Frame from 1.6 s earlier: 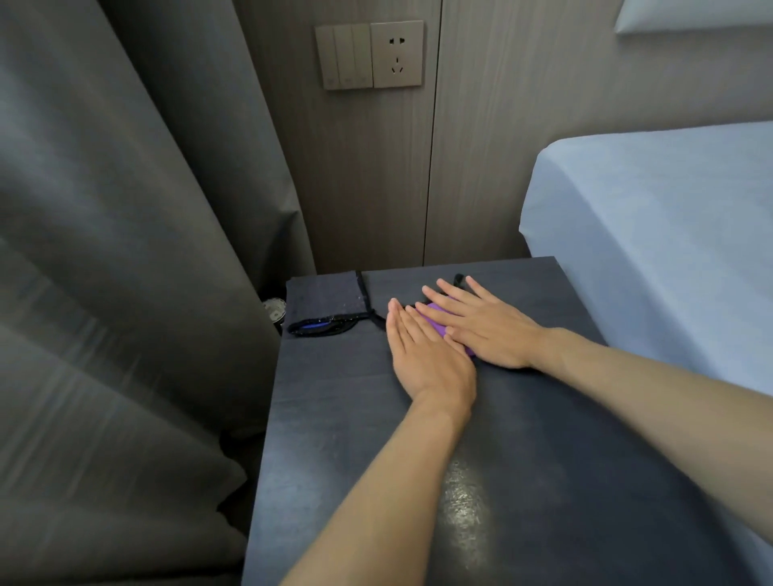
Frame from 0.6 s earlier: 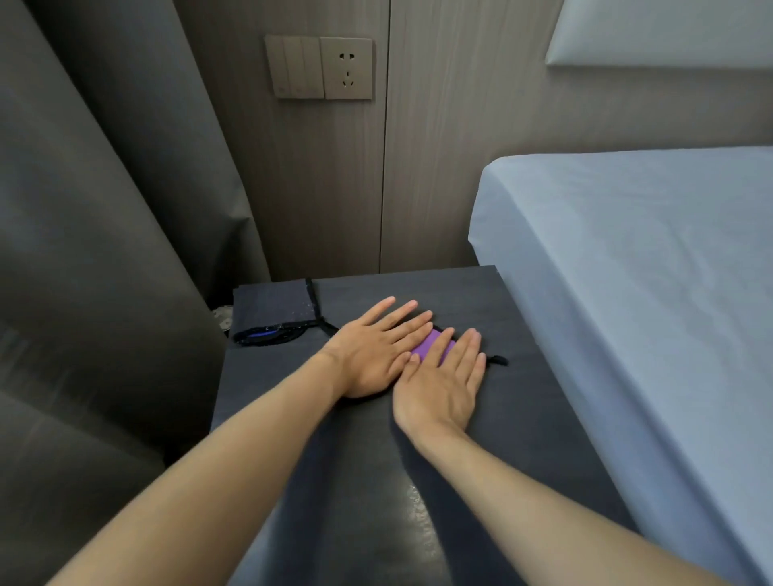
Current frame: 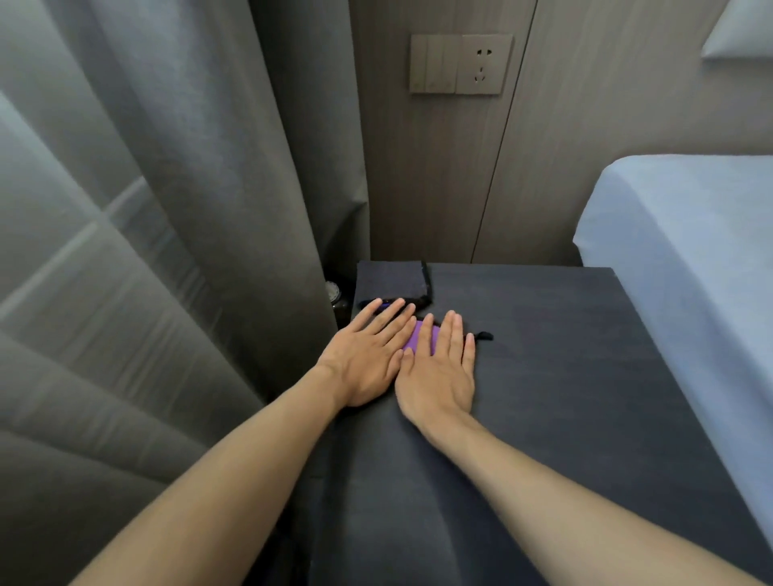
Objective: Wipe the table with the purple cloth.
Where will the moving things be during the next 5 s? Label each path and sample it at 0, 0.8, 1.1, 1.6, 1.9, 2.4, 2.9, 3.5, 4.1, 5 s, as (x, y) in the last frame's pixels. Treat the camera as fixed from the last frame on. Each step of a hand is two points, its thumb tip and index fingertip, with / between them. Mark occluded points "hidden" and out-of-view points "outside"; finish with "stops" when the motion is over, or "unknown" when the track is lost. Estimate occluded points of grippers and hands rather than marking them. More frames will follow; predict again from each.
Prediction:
purple and gray cloth: (413, 346) (395, 384) (436, 388) (533, 383) (582, 380) (631, 384) (658, 422) (586, 442) (477, 432) (361, 454)
left hand: (410, 347)/(418, 310) (400, 397)/(355, 369) (449, 408)/(393, 383) (540, 399)/(482, 360) (586, 401)/(531, 354) (634, 396)/(603, 339) (658, 437)/(642, 374) (580, 447)/(596, 399) (474, 441)/(486, 388) (360, 474)/(346, 403)
right hand: (409, 344)/(434, 311) (397, 393)/(366, 363) (435, 397)/(404, 366) (522, 392)/(494, 353) (570, 390)/(543, 349) (633, 383)/(612, 341) (666, 423)/(661, 376) (592, 446)/(621, 414) (462, 440)/(509, 401) (329, 480)/(359, 394)

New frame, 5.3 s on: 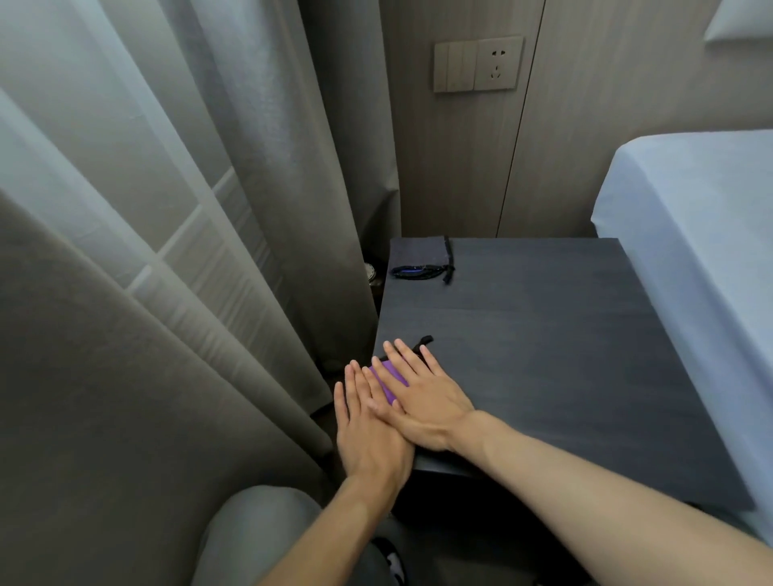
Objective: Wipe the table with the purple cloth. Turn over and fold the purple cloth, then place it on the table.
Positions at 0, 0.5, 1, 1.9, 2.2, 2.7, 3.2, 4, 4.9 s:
purple and gray cloth: (391, 384) (399, 412) (435, 419) (534, 422) (579, 423) (660, 432) (598, 441) (410, 409) (461, 286)
left hand: (394, 399)/(366, 368) (418, 443)/(368, 412) (449, 449)/(400, 420) (547, 436)/(488, 396) (580, 434)/(530, 390) (657, 444)/(636, 384) (598, 462)/(599, 402) (404, 428)/(403, 380) (456, 256)/(455, 240)
right hand: (372, 397)/(373, 355) (393, 430)/(373, 388) (434, 440)/(407, 398) (527, 437)/(502, 390) (571, 437)/(546, 390) (649, 437)/(650, 396) (585, 441)/(614, 436) (388, 416)/(413, 373) (484, 259)/(486, 259)

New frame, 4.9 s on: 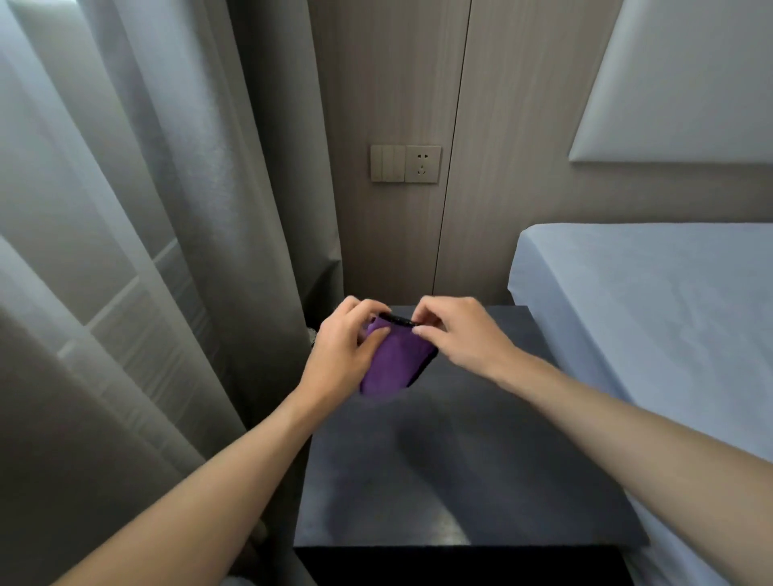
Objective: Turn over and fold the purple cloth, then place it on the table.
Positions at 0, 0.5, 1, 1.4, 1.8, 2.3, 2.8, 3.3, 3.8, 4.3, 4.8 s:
purple and gray cloth: (395, 354) (436, 259) (417, 261) (437, 265) (457, 262) (458, 266) (467, 239) (447, 243) (449, 227) (452, 206) (544, 238)
left hand: (389, 328)/(389, 313) (420, 216)/(416, 215) (403, 154)/(401, 168) (401, 188)/(391, 190) (480, 202)/(451, 233) (458, 213)/(439, 229) (380, 224)/(412, 224) (383, 225)/(365, 198) (371, 180)/(380, 177) (363, 175)/(363, 183) (529, 263)/(546, 253)
right hand: (414, 330)/(416, 330) (465, 229)/(464, 227) (455, 248)/(447, 245) (455, 201)/(460, 203) (468, 182)/(470, 184) (474, 184)/(469, 190) (557, 152)/(544, 160) (525, 211)/(539, 169) (547, 195)/(522, 188) (562, 139)/(558, 156) (502, 92)/(497, 122)

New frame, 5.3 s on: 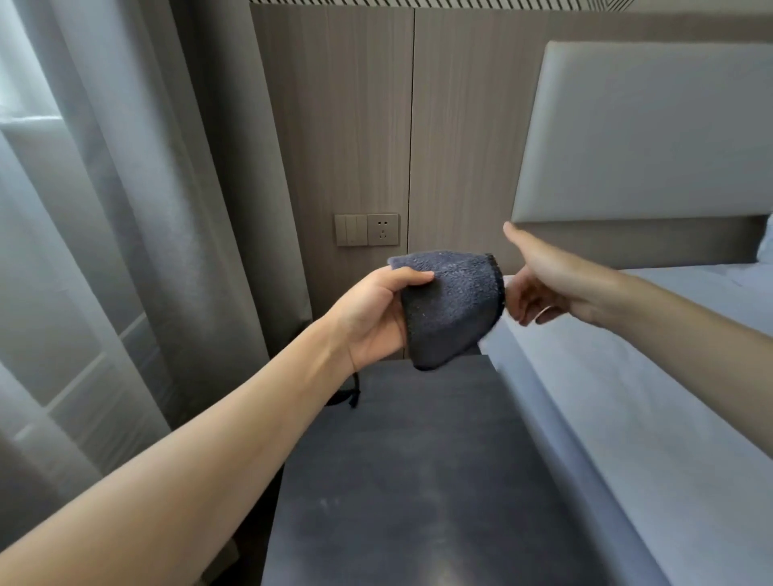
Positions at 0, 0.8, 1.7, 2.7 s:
purple and gray cloth: (451, 304) (430, 287) (401, 316) (378, 373)
left hand: (435, 284)/(453, 271) (399, 257)/(389, 246) (376, 293)/(377, 301) (372, 359)/(358, 350)
right hand: (500, 229)/(507, 316) (448, 242)/(449, 247) (420, 296)/(431, 291) (387, 364)/(400, 343)

